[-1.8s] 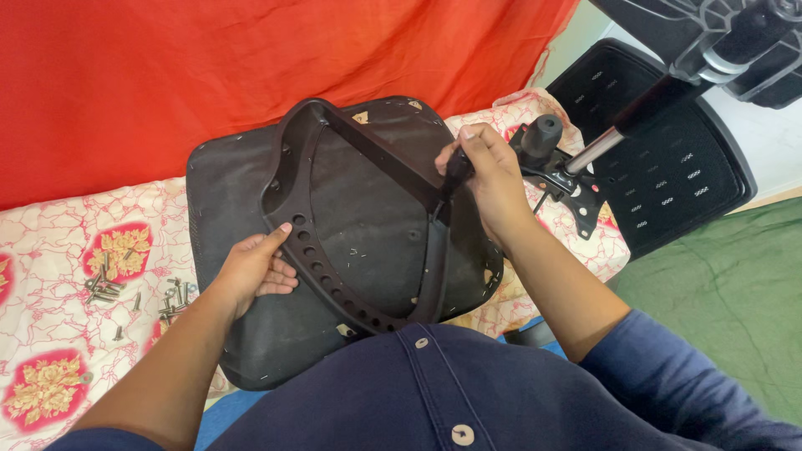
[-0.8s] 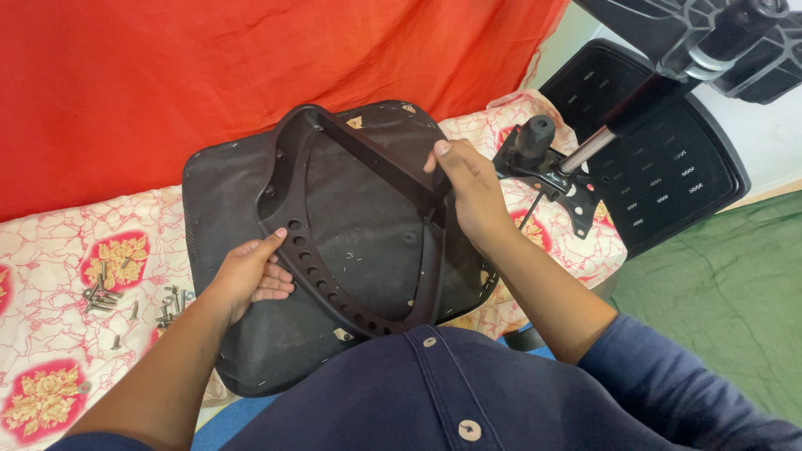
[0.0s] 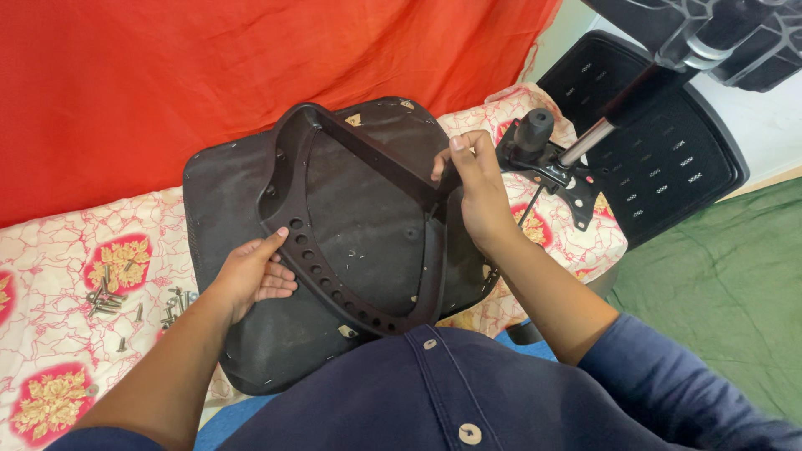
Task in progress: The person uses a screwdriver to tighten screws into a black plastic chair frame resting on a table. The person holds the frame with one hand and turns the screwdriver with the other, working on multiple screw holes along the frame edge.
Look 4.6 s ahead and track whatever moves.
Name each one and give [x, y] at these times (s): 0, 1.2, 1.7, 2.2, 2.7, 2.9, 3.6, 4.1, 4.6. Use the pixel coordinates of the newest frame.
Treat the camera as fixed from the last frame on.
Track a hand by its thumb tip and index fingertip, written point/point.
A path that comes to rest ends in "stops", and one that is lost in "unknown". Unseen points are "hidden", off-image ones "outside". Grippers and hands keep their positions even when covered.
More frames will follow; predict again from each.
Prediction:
black-handled screwdriver: [449, 179] [442, 185] [449, 181] [447, 188] [449, 187] [451, 185] [467, 183] [466, 177] [450, 180]
right hand: [458, 139]/[455, 154] [458, 143]/[431, 172] [469, 135]/[444, 169] [454, 141]/[451, 159] [465, 140]/[449, 164] [455, 141]/[458, 158] [485, 141]/[477, 150] [486, 133]/[468, 153] [465, 132]/[452, 144]

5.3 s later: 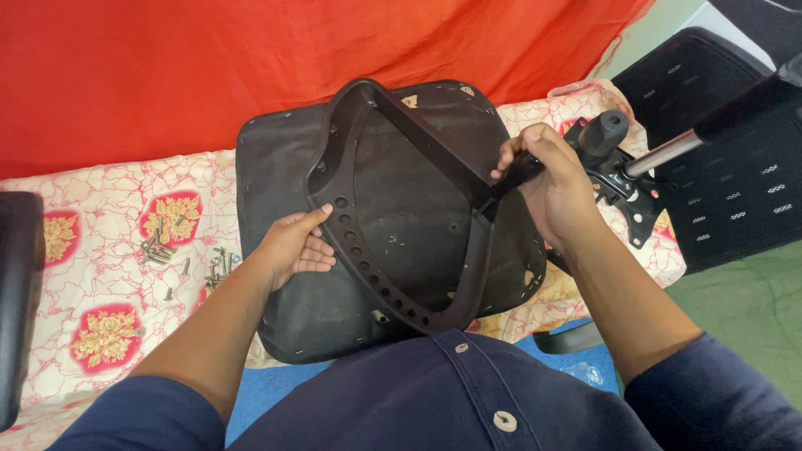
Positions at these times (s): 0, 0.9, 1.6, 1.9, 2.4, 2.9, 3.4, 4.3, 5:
black-handled screwdriver: [515, 175] [517, 168] [518, 170] [515, 161] [514, 162] [519, 153] [516, 154] [511, 159] [513, 167]
right hand: [535, 133]/[527, 151] [546, 125]/[528, 137] [547, 127]/[536, 147] [544, 115]/[515, 145] [546, 111]/[523, 135] [549, 109]/[526, 136] [546, 106]/[522, 131] [538, 114]/[525, 131] [535, 125]/[529, 130]

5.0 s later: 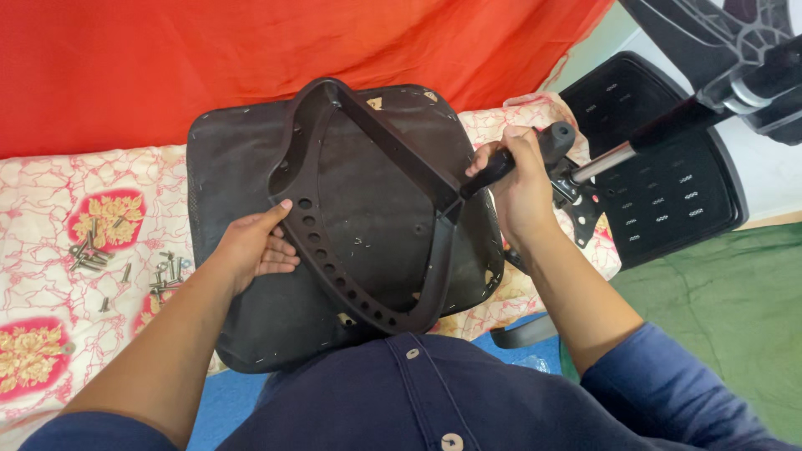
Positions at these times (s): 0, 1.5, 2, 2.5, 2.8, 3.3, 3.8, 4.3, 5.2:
black-handled screwdriver: [489, 174] [477, 173] [476, 169] [470, 169] [475, 168] [476, 173] [464, 173] [467, 174] [456, 171]
black plastic armrest frame: [365, 207] [352, 206] [355, 206] [355, 209] [354, 208] [354, 208] [348, 210] stops
left hand: [287, 203]/[278, 232] [279, 201]/[277, 232] [280, 203]/[277, 234] [279, 203]/[275, 234] [279, 202]/[276, 233] [276, 199]/[274, 231] [271, 204]/[270, 236] stops
right hand: [511, 134]/[505, 138] [511, 131]/[490, 149] [508, 120]/[486, 140] [497, 125]/[477, 143] [501, 126]/[488, 139] [506, 127]/[493, 145] [481, 130]/[461, 157] [493, 136]/[481, 144] [479, 126]/[464, 146]

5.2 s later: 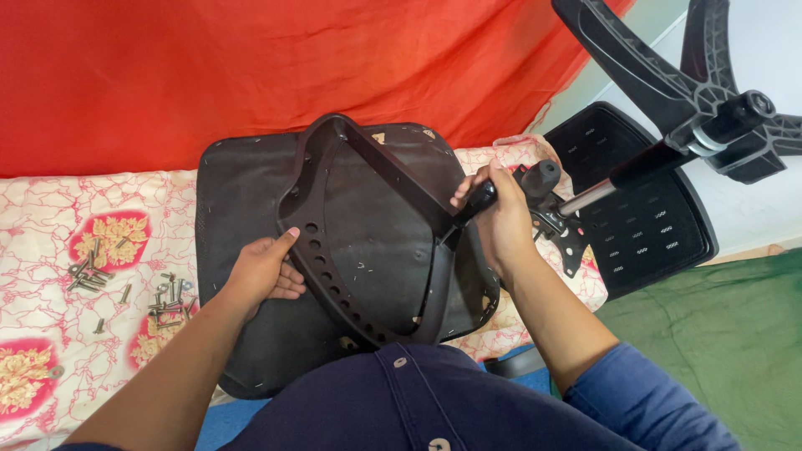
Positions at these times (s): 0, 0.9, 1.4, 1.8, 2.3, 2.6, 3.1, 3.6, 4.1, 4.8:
black-handled screwdriver: [475, 204] [490, 211] [483, 207] [490, 208] [483, 205] [481, 209] [490, 203] [485, 203] stops
right hand: [497, 165]/[483, 182] [514, 174]/[493, 187] [509, 181]/[491, 183] [521, 181]/[503, 174] [495, 179]/[499, 180] [490, 184]/[484, 189] [477, 211]/[495, 190] [472, 192]/[496, 191] [471, 214]/[495, 190] [463, 202]/[491, 202]

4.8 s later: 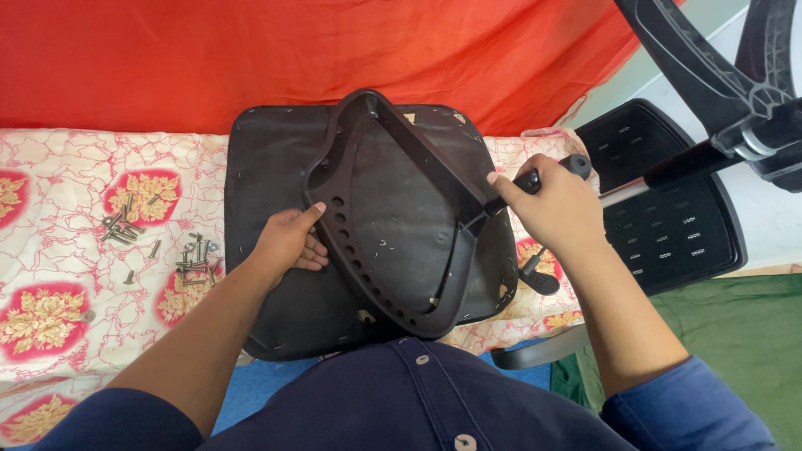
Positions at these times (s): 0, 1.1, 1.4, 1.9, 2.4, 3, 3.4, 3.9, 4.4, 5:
black-handled screwdriver: [518, 189] [519, 190] [515, 198] [509, 199] [513, 200] [512, 209] [507, 207] [516, 207] [515, 208] [520, 202]
left hand: [320, 205]/[318, 232] [343, 222]/[313, 235] [343, 222]/[309, 233] [339, 223]/[308, 235] [336, 225]/[307, 243] [332, 228]/[309, 246] [330, 226]/[305, 244] stops
right hand: [497, 186]/[525, 189] [520, 190]/[518, 173] [543, 161]/[529, 175] [530, 161]/[508, 180] [536, 160]/[522, 172] [524, 175]/[525, 180] [518, 177]/[497, 192] [544, 163]/[518, 173] [533, 169]/[513, 192] [539, 165]/[522, 175]

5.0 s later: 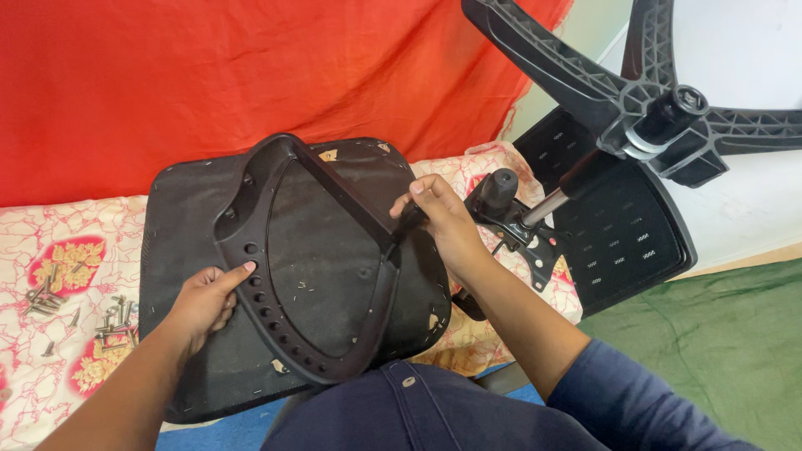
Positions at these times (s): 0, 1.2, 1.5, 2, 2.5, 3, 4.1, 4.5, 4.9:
right hand: [417, 183]/[409, 194] [409, 187]/[398, 195] [433, 184]/[419, 185] [426, 184]/[416, 211] [419, 193]/[405, 215] [417, 194]/[401, 206] [414, 199]/[407, 209] [417, 194]/[401, 217] [422, 190]/[415, 202]

